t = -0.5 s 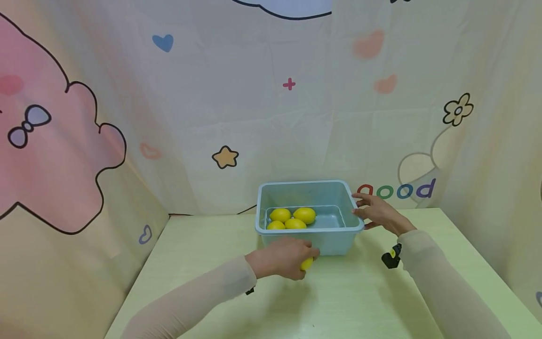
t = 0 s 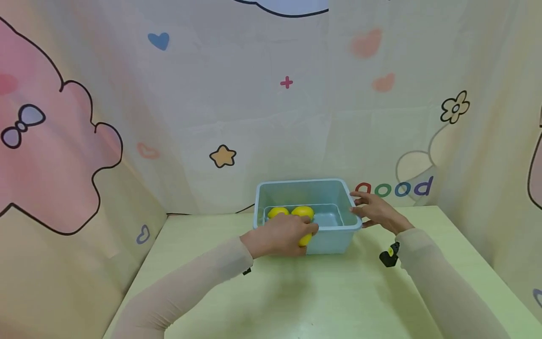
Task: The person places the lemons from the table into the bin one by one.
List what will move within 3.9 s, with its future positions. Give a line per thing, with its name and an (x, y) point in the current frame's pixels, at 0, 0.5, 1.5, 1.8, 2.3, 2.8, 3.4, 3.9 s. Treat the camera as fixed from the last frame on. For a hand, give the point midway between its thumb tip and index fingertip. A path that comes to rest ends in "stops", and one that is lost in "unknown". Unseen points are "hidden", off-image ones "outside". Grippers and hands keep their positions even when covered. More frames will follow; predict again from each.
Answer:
yellow lemon: (304, 238) (304, 212) (301, 184) (301, 182) (299, 186) (298, 190) (293, 219) (293, 219)
left hand: (308, 237) (306, 212) (307, 189) (307, 187) (304, 191) (305, 194) (306, 194) (300, 196)

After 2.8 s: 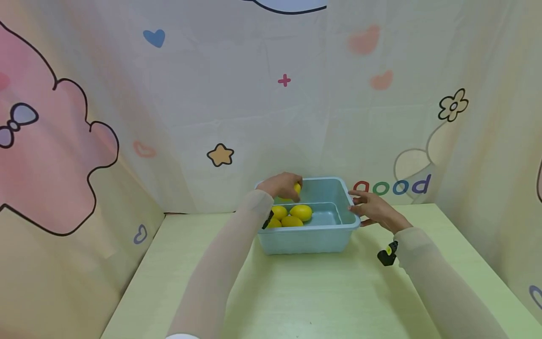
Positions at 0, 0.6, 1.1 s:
yellow lemon: (296, 189) (291, 218) (291, 218)

